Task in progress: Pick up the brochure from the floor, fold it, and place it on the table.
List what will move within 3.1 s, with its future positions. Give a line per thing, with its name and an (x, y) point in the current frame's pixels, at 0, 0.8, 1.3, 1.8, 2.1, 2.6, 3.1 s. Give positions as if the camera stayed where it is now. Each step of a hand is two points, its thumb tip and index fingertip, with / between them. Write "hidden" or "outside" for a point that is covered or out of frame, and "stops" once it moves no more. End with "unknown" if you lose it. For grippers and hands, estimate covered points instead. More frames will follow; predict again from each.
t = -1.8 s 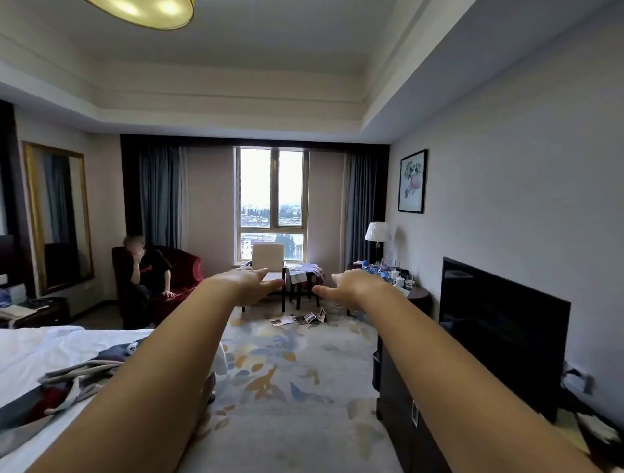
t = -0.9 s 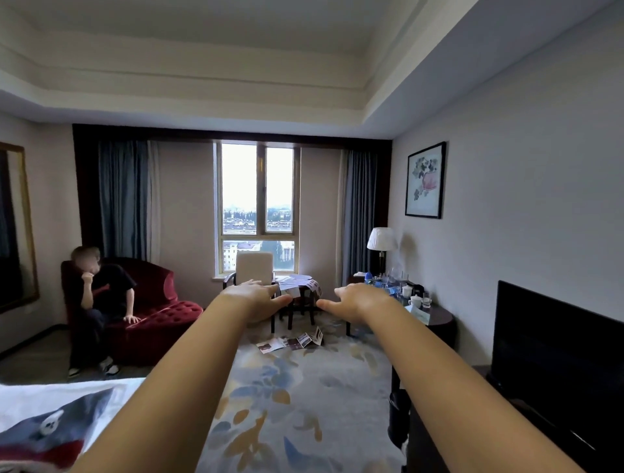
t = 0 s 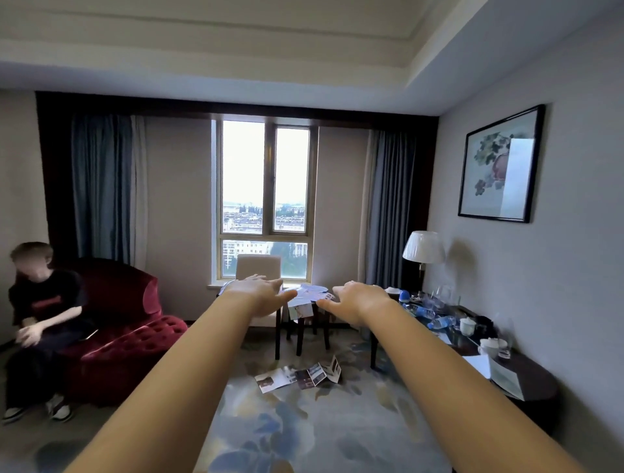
left hand: (297, 290)/(283, 276) (289, 236)/(283, 232) (292, 227)/(287, 225) (295, 223)/(292, 221) (300, 224)/(296, 222) (305, 237)/(302, 236) (307, 269)/(305, 270)
right hand: (319, 297)/(334, 293) (301, 237)/(311, 237) (301, 228)/(308, 230) (302, 224)/(308, 226) (306, 225)/(312, 227) (309, 237)/(314, 239) (312, 270)/(316, 272)

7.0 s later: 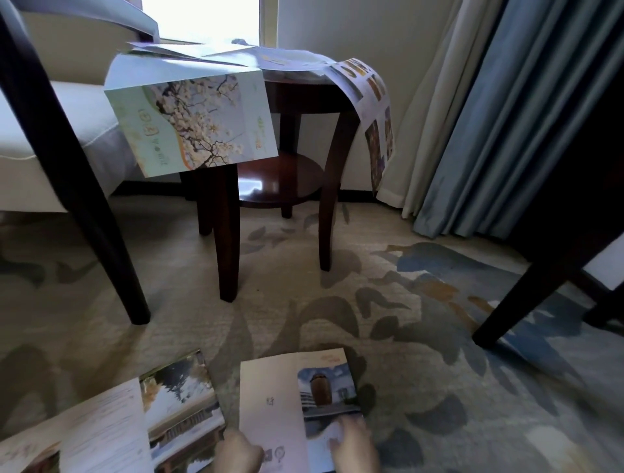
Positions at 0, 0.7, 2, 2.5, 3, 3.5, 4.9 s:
brochure with blue cover and brown urn photo: (300, 410) (313, 329) (283, 396) (283, 396) (283, 396) (283, 396) hidden
brochure with red monument cover: (117, 431) (117, 431) (100, 464) (102, 466) (153, 372) (276, 358) (310, 367)
left hand: (254, 451)/(237, 439) (277, 321)/(306, 347) outside outside (111, 381)/(113, 382) (257, 358)/(231, 332) (288, 354)/(289, 354)
right hand: (331, 435)/(337, 414) (334, 342)/(329, 331) (180, 421)/(184, 389) (198, 423)/(212, 395) (212, 361)/(206, 346) (292, 352)/(289, 354) (324, 359)/(320, 364)

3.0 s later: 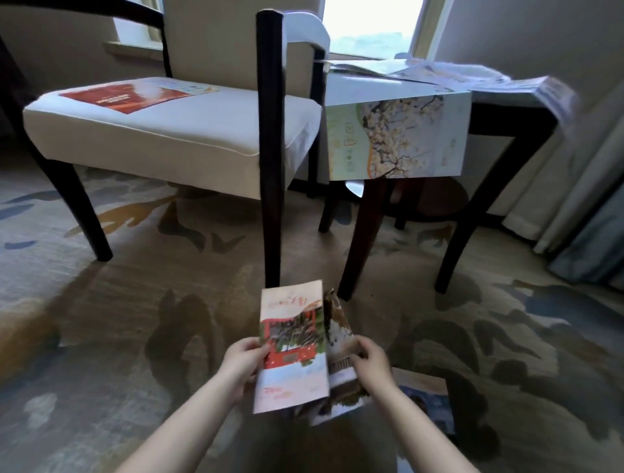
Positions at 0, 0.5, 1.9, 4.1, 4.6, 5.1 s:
brochure with red monument cover: (297, 348) (422, 375) (456, 389) outside outside outside
left hand: (272, 347)/(273, 348) (397, 366)/(368, 333) (417, 369)/(415, 370) outside unknown
right hand: (351, 355)/(344, 339) (434, 371)/(426, 372) (460, 388)/(453, 391) outside unknown

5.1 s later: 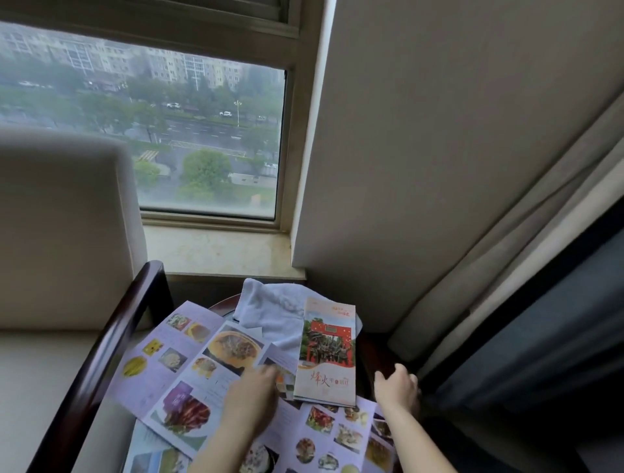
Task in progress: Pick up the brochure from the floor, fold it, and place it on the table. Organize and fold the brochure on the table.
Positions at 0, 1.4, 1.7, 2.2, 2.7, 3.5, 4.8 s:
purple fold-out food brochure: (263, 410) (290, 458) (241, 429) (239, 437) (222, 442) outside (331, 362)

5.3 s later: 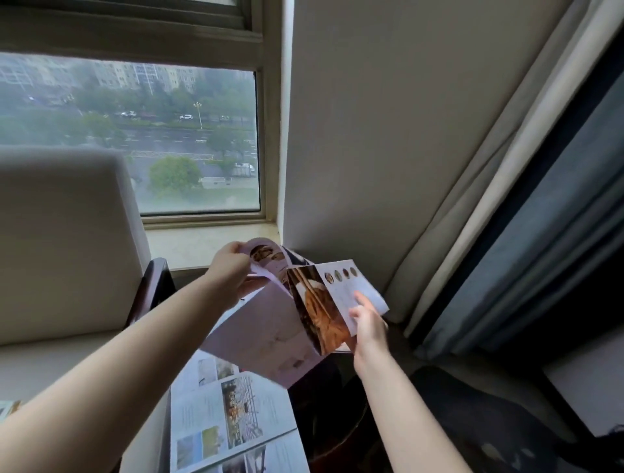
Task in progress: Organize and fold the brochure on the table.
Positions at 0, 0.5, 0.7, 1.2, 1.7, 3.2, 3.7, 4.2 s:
purple fold-out food brochure: (297, 312) (279, 313) (281, 328) (293, 324) (286, 303) (278, 270) (305, 276) (281, 277)
left hand: (250, 273)/(262, 253) (229, 274)/(237, 271) (246, 267)/(248, 277) (236, 235)/(266, 275) (242, 305)/(248, 292) (231, 278)/(233, 267) (249, 282)/(254, 274) (252, 275)/(255, 274)
right hand: (349, 313)/(352, 295) (341, 320)/(340, 320) (331, 303)/(328, 299) (311, 321)/(316, 310) (343, 291)/(345, 291) (357, 303)/(350, 296) (372, 272)/(367, 259) (356, 304)/(387, 298)

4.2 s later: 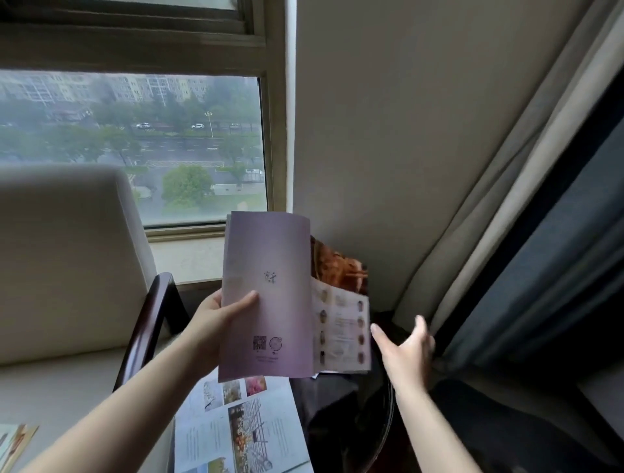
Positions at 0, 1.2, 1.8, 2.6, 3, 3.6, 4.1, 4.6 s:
purple fold-out food brochure: (288, 297) (381, 315) (360, 288) (344, 295) (345, 302) (352, 299) (368, 304) (382, 301)
left hand: (257, 297)/(260, 295) (308, 351)/(312, 377) (286, 298)/(288, 288) (292, 323)/(300, 293) (292, 300)/(296, 250) (284, 295)/(260, 282) (340, 311)/(352, 301) (339, 300)/(350, 304)
right hand: (371, 325)/(406, 317) (407, 322)/(391, 299) (413, 301)/(404, 282) (376, 309)/(374, 290) (364, 306)/(361, 292) (394, 295)/(387, 278) (385, 300)/(373, 281) (406, 288)/(385, 268)

